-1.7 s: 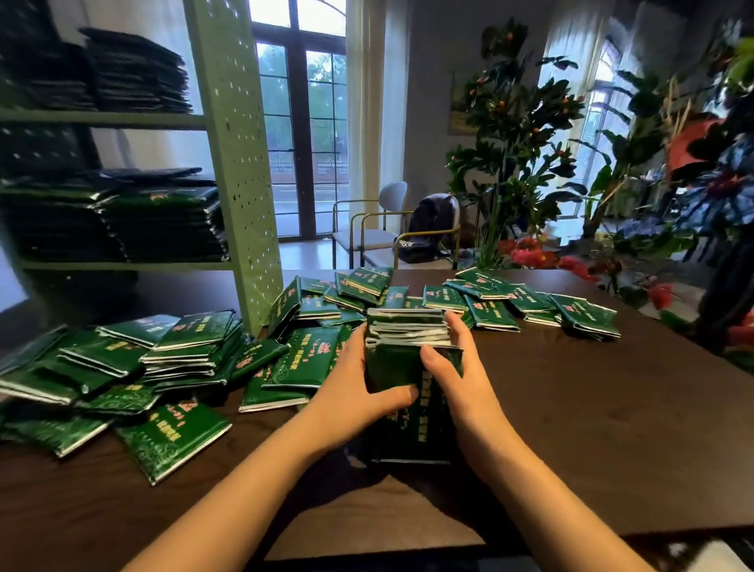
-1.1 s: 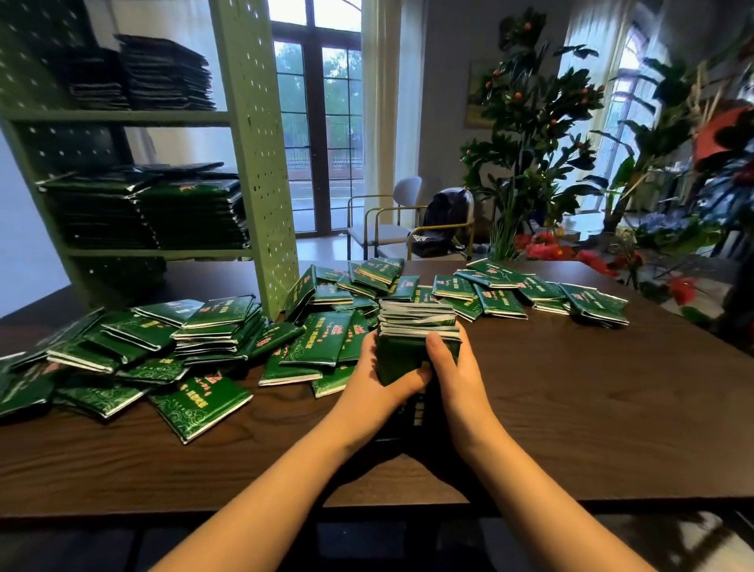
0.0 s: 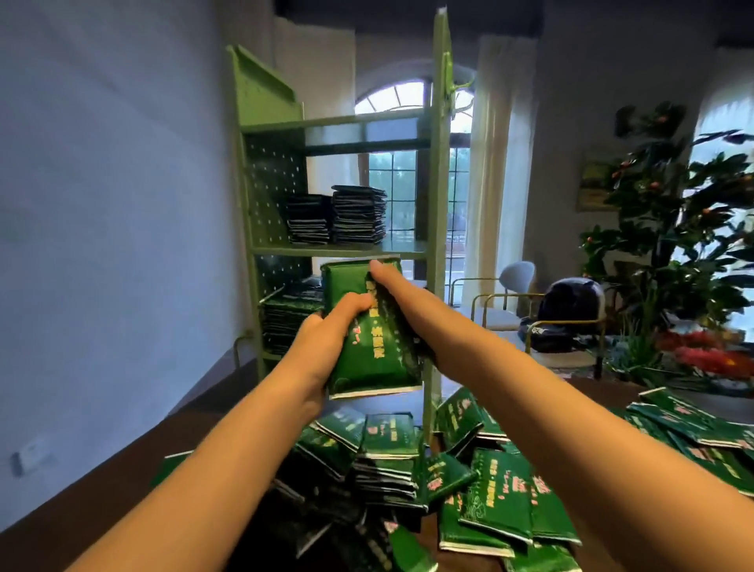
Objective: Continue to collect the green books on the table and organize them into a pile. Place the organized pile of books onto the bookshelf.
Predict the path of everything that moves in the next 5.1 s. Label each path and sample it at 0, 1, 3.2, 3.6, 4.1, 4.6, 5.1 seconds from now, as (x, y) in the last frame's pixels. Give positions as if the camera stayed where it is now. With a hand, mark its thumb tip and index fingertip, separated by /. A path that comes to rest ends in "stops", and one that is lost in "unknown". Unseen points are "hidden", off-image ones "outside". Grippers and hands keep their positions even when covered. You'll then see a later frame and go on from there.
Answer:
stack of green books: (371, 328) (361, 193) (396, 221) stops
stack of green books: (498, 493) (498, 493) (498, 493) (498, 493) (498, 493) (498, 493) (555, 492)
left hand: (376, 304)/(385, 317) (343, 149)/(372, 181) (347, 228)/(345, 236) (330, 227)/(338, 229) (403, 379)/(409, 386) (493, 496)/(469, 450) (543, 476)/(514, 450)
right hand: (365, 271)/(350, 301) (356, 180)/(350, 198) (402, 194)/(408, 199) (367, 197)/(365, 196) (439, 381)/(431, 379) (527, 495)/(518, 466) (552, 487)/(554, 441)

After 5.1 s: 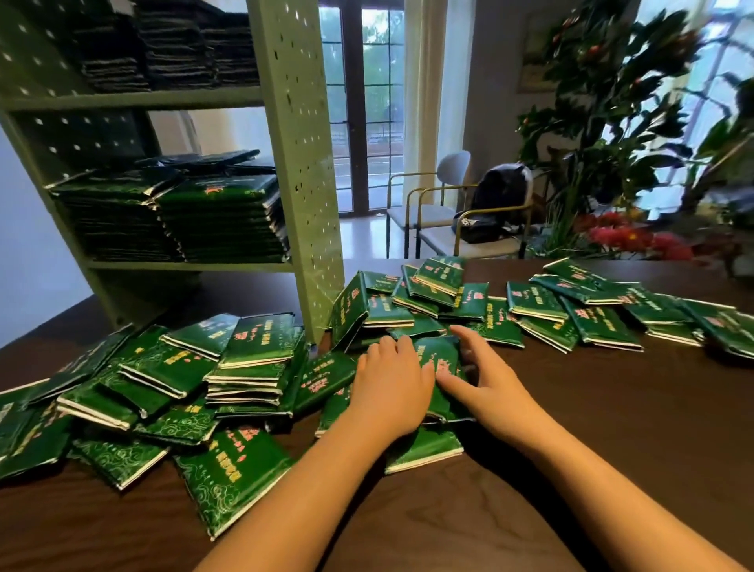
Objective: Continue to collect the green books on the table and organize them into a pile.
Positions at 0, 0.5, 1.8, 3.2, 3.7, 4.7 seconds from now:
stack of green books: (436, 372) (431, 343) (372, 334) (424, 473) (439, 374) (423, 338)
green book with gold lettering: (422, 445) (422, 445) (456, 342) (425, 470) (440, 370) (421, 337)
left hand: (427, 358)/(404, 336) (425, 332)/(418, 316) (373, 322)/(366, 317) (461, 423)/(463, 411) (437, 348)/(453, 365) (407, 316)/(425, 319)
right hand: (433, 367)/(441, 322) (447, 341)/(463, 295) (479, 340)/(486, 294) (437, 362)/(419, 318) (525, 299)/(515, 298) (528, 290)/(552, 279)

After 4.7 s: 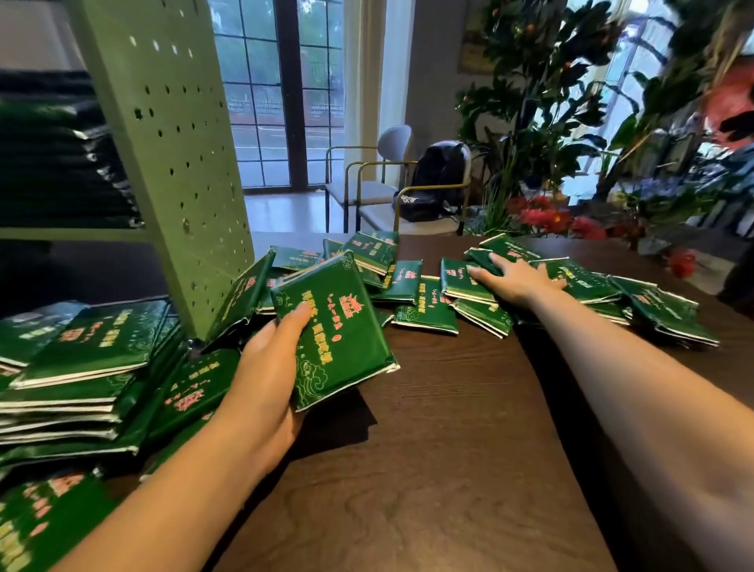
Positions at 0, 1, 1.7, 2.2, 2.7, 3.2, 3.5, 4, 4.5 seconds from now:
stack of green books: (333, 330) (325, 348) (313, 351) (351, 372) (333, 364) (336, 371) (335, 369) (337, 369) (339, 365)
green book with gold lettering: (333, 328) (325, 345) (313, 348) hidden hidden hidden hidden hidden hidden
green book with gold lettering: hidden (417, 351) (448, 320) (350, 391) (329, 388) (338, 393) (340, 393) (342, 392) hidden
green book with gold lettering: hidden hidden (535, 457) (535, 457) (535, 457) (552, 466) (542, 403) (461, 313) (351, 367)
green book with gold lettering: (467, 281) (401, 400) (411, 388) stops
green book with gold lettering: (483, 314) (435, 466) (446, 499) stops
green book with gold lettering: hidden (542, 369) (553, 377) (567, 388) stops
left hand: (316, 302)/(340, 305) (307, 320)/(327, 326) (302, 324)/(317, 329) (304, 301)/(316, 313) (335, 335)/(345, 340) (339, 342)/(349, 348) (336, 340)/(350, 348) (328, 334)/(331, 336) (300, 311)/(287, 315)
right hand: (465, 269)/(489, 257) (395, 367)/(426, 302) (459, 284)/(450, 291) (371, 341)/(388, 286) (446, 408)/(421, 344) (494, 407)/(458, 338) (517, 330)/(516, 324) (466, 311)/(465, 259) (359, 364)/(393, 367)

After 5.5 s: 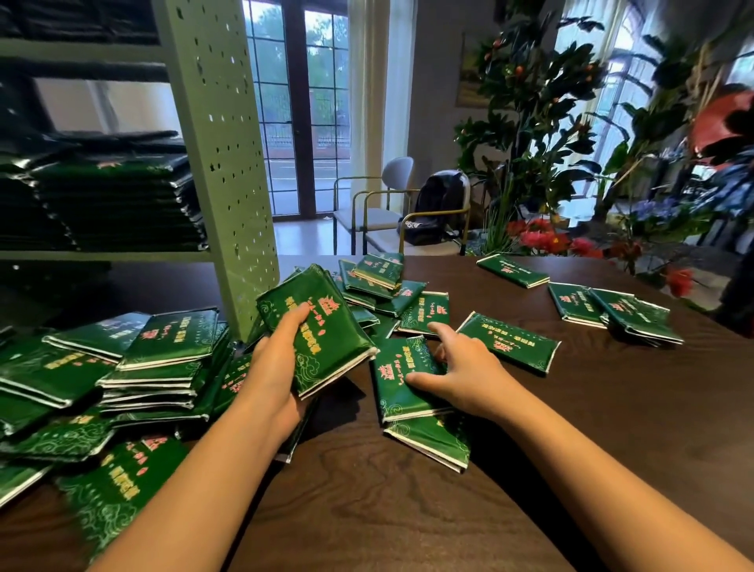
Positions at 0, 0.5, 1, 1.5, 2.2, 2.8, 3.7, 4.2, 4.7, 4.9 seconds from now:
stack of green books: (318, 333) (327, 340) (346, 376) (346, 360) (391, 386) (351, 350) (354, 357) (353, 355) (373, 360) (373, 366)
green book with gold lettering: (408, 377) (433, 334) (417, 368) (386, 335) (399, 381) (352, 344) (355, 351) (354, 351) hidden hidden
green book with gold lettering: (434, 434) (434, 434) (434, 434) (434, 434) (434, 434) (434, 434) (463, 424) (449, 324) (380, 355) (376, 364)
left hand: (313, 304)/(325, 315) (325, 311)/(324, 325) (354, 317)/(381, 356) (361, 323)/(355, 328) (404, 326)/(411, 349) (337, 325)/(341, 340) (355, 329)/(368, 349) (354, 325)/(345, 342) (324, 294)/(344, 320) (376, 316)/(347, 319)
right hand: (399, 372)/(423, 314) (439, 316)/(467, 255) (424, 342)/(415, 282) (423, 316)/(429, 288) (407, 317)/(401, 313) (447, 375)/(418, 337) (431, 411)/(466, 388) (445, 310)/(443, 268) (388, 343)/(397, 291) (377, 352)/(384, 296)

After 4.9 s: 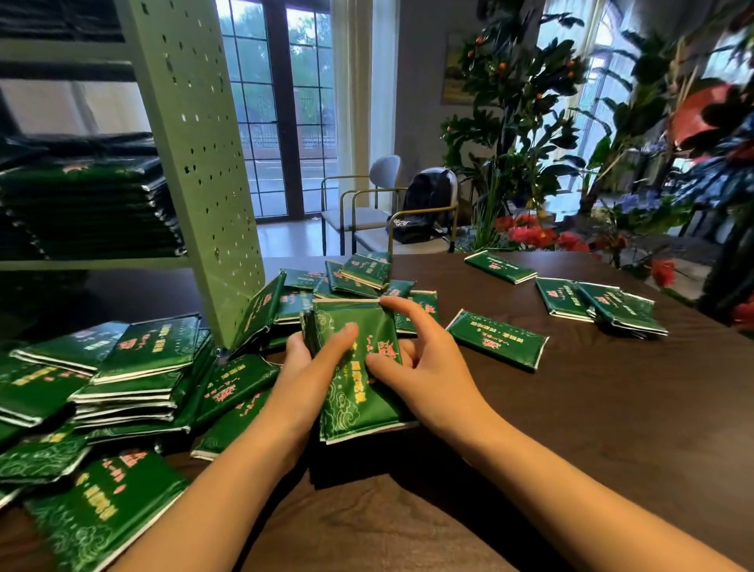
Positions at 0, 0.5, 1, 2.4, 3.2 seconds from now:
stack of green books: (359, 369) (324, 339) (322, 337) (367, 373) (344, 343)
green book with gold lettering: (359, 369) (305, 328) (281, 318) hidden hidden
green book with gold lettering: hidden (414, 316) (408, 326) (392, 375) hidden
green book with gold lettering: (390, 297) (390, 297) (394, 292) (404, 283) (357, 330)
left hand: (361, 318)/(333, 322) (301, 295)/(279, 298) (297, 289)/(278, 300) (349, 315)/(303, 307) (310, 310)/(290, 305)
right hand: (363, 355)/(369, 297) (415, 289)/(412, 292) (379, 289)/(404, 288) (413, 308)/(404, 299) (375, 329)/(371, 273)

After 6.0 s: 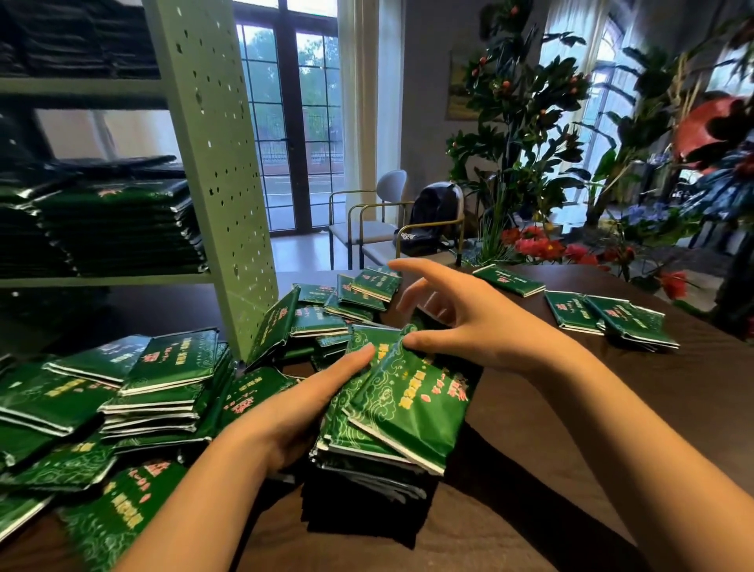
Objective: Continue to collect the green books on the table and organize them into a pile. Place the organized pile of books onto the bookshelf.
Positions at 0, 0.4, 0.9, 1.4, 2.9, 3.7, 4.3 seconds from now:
stack of green books: (383, 413) (381, 421) (415, 396) (391, 460) (400, 474) (106, 384) outside
green book with gold lettering: (417, 395) (383, 410) (423, 397) hidden hidden hidden hidden
left hand: (369, 355)/(383, 377) (377, 369)/(398, 388) (419, 394)/(388, 324) (407, 493)/(344, 350) (427, 501)/(371, 396) (94, 314)/(157, 335) outside
right hand: (398, 338)/(382, 256) (350, 342)/(319, 275) (423, 345)/(408, 331) (397, 468)/(407, 335) (445, 377)/(382, 360) (77, 450)/(186, 317) outside

